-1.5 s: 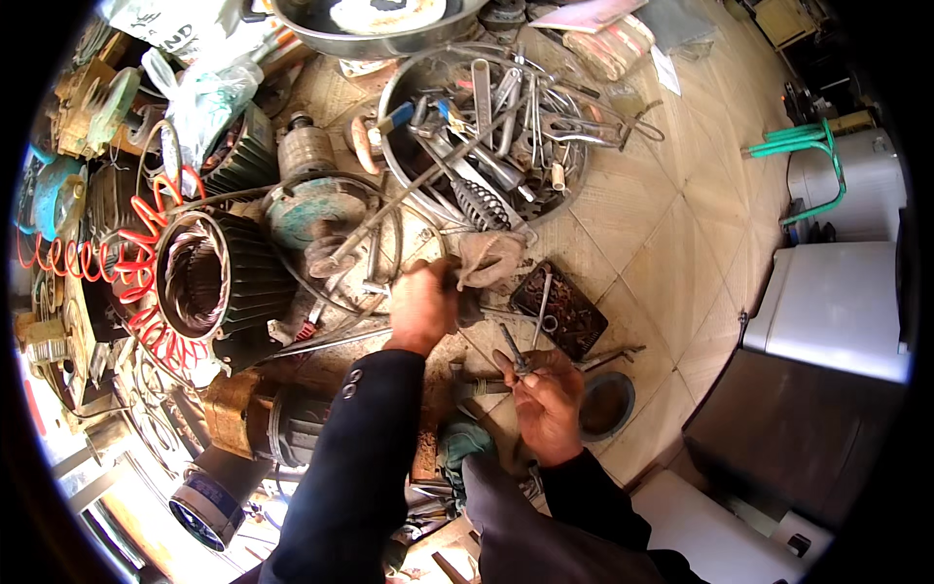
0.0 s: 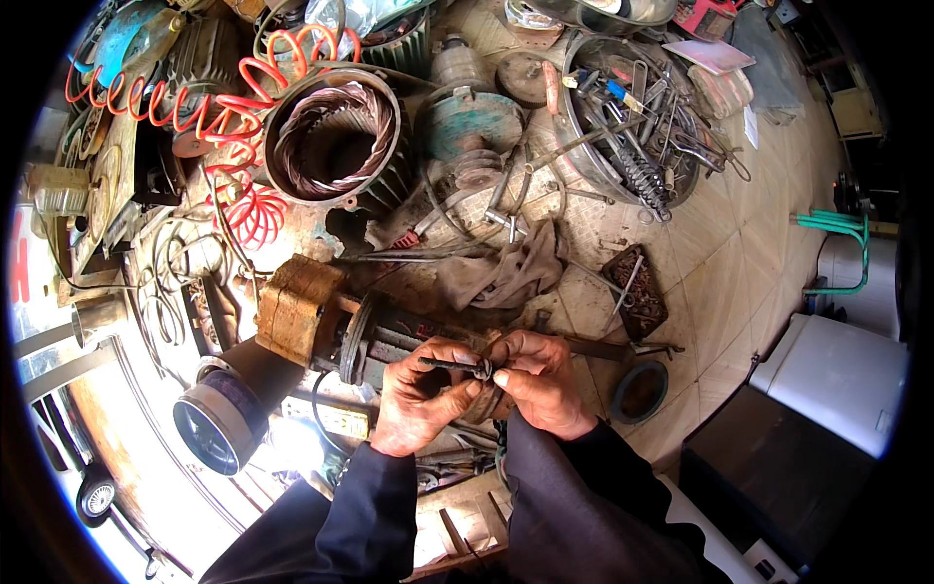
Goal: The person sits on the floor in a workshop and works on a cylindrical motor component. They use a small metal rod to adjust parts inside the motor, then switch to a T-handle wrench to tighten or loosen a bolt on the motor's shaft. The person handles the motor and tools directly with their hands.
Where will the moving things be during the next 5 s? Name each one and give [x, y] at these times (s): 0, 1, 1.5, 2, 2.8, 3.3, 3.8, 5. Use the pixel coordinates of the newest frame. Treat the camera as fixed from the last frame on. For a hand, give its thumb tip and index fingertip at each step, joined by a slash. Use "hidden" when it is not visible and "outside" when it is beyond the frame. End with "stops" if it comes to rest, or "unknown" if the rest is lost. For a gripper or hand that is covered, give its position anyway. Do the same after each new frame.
brown cloth rag: [506, 272] [506, 272] [506, 272] [506, 272] [535, 255] [552, 252] [547, 251] [540, 258]
long metal bolt: [458, 366] [461, 368] [502, 337] [500, 272] hidden hidden hidden hidden
small metal nut: hidden [432, 366] [348, 350] [399, 359] [517, 295] [516, 281] [523, 287] [509, 273]
left hand: [480, 392]/[474, 363] [464, 385]/[449, 355] [352, 361]/[339, 337] [410, 370]/[395, 352] [519, 308]/[514, 294] [516, 293]/[515, 278] [518, 299]/[521, 282] [509, 282]/[504, 270]
right hand: [498, 375]/[492, 365] [500, 376]/[496, 361] [534, 351]/[533, 339] [521, 287]/[521, 283] [546, 273]/[554, 273] [546, 284]/[548, 271] [526, 290]/[531, 280] [545, 274]/[543, 272]

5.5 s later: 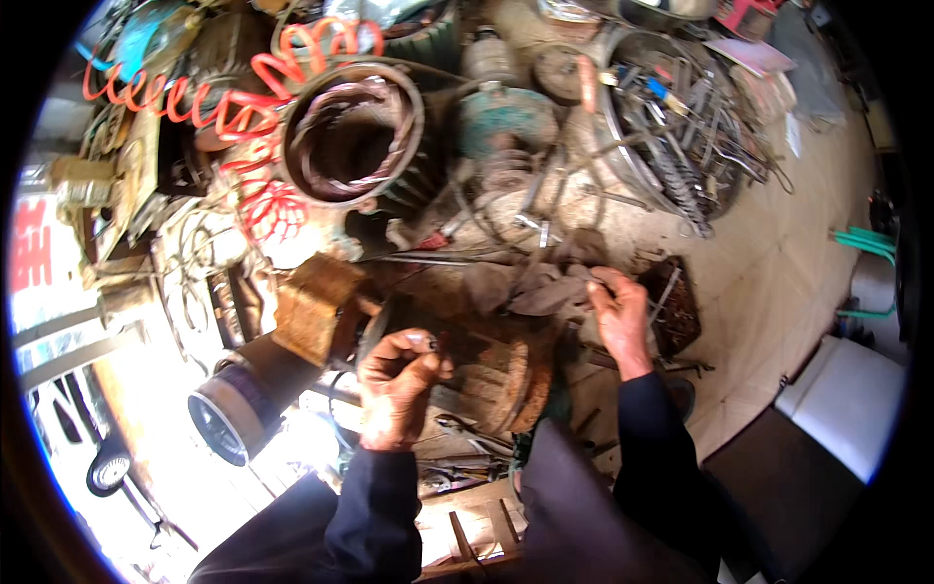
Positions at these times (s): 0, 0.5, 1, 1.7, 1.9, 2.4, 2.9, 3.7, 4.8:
brown cloth rag: [543, 286] [522, 283] stops
small metal nut: [433, 346] [404, 351] [395, 359] [391, 359] [391, 359] [383, 359] [380, 358] [379, 363] [350, 312]
left hand: [431, 360]/[419, 342] [406, 366]/[395, 349] [400, 374]/[386, 355] [384, 372]/[380, 360] [382, 372]/[383, 360] [369, 371]/[382, 368] [369, 367]/[380, 372] [372, 375]/[377, 354] [330, 351]/[323, 342]
right hand: [588, 283]/[585, 278] [578, 279]/[601, 264] [413, 378]/[410, 361] [407, 370]/[395, 353] [404, 368]/[393, 350] [391, 367]/[380, 345] [393, 364]/[380, 346] [389, 374]/[380, 356] [357, 317]/[356, 302]

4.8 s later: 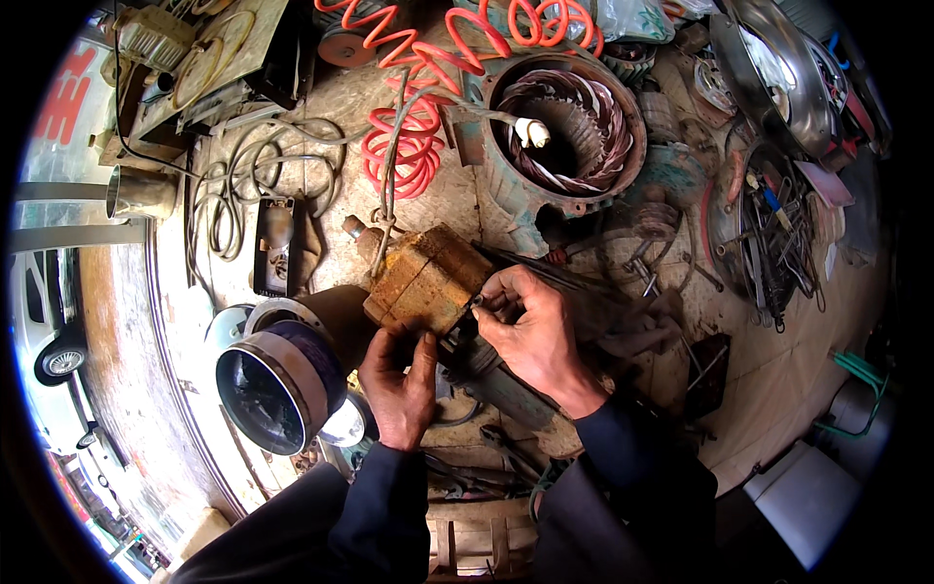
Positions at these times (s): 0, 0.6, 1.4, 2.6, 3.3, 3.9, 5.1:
left hand: [429, 336]/[420, 323] [431, 336]/[424, 325] [455, 314]/[454, 282] [448, 333]/[428, 255] [451, 329]/[439, 262] [450, 307]/[452, 288] [441, 304]/[446, 279]
right hand: [480, 310]/[489, 294] [478, 311]/[481, 301] [492, 312]/[482, 298] [479, 311]/[476, 298] [478, 310]/[477, 297] [492, 304]/[481, 289] [578, 330]/[588, 333]

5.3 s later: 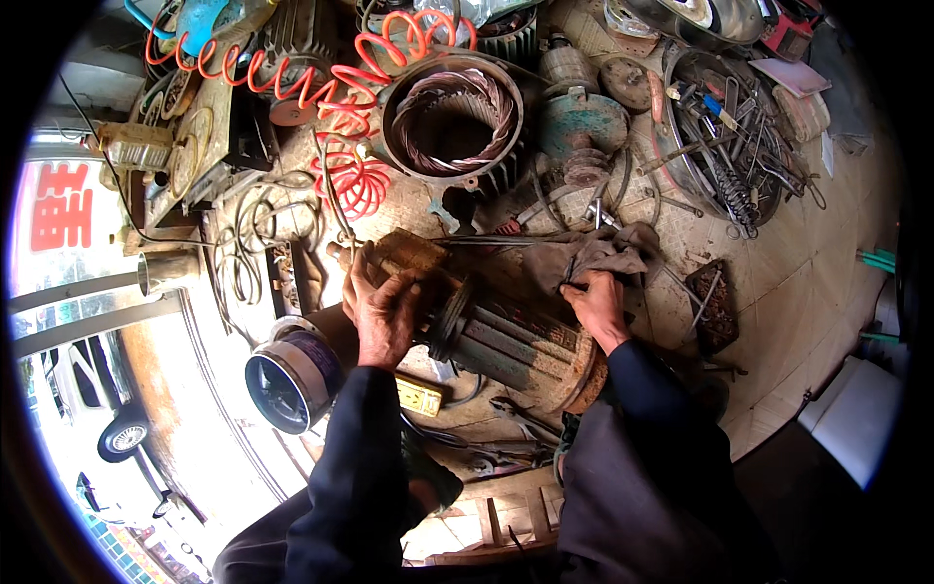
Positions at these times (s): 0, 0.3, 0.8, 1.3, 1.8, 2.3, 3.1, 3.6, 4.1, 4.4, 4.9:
long metal bolt: [572, 285] [574, 287] [537, 294] [453, 297] [445, 297] [452, 296] [452, 296] [449, 294] [450, 295] [448, 296] hidden
rusty motor and pump assembly: [473, 327] [473, 324] [466, 323] [454, 323] [448, 324] [453, 322] [453, 324] [450, 322] [451, 321] [449, 322] [443, 318]
right hand: [564, 289]/[579, 290] [570, 292]/[577, 288] [553, 311]/[553, 298] [474, 308]/[473, 295] [455, 307]/[460, 298] [467, 315]/[467, 294] [472, 310]/[467, 293] [467, 309]/[461, 285] [466, 309]/[463, 290] [467, 312]/[462, 293] [468, 310]/[466, 297]

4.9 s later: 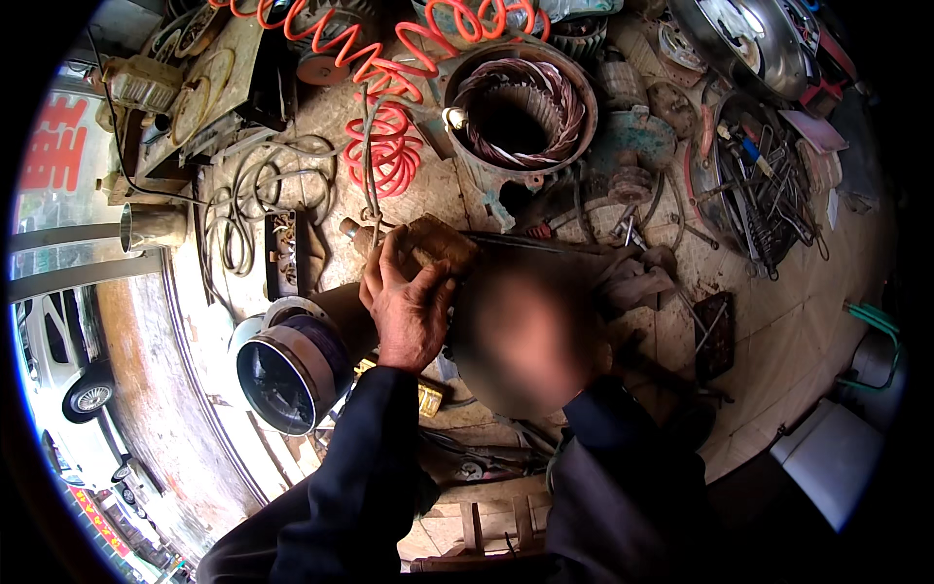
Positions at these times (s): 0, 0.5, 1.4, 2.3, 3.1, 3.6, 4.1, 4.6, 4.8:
long metal bolt: hidden hidden hidden [480, 295] [473, 298] [469, 292] [467, 292] stops
right hand: [497, 312]/[501, 299] [511, 312]/[519, 308] [514, 307]/[524, 304] [499, 312]/[505, 307] [488, 318]/[493, 303] [477, 305]/[482, 292] [477, 302]/[483, 292] [471, 297]/[473, 285] [469, 297]/[473, 288]

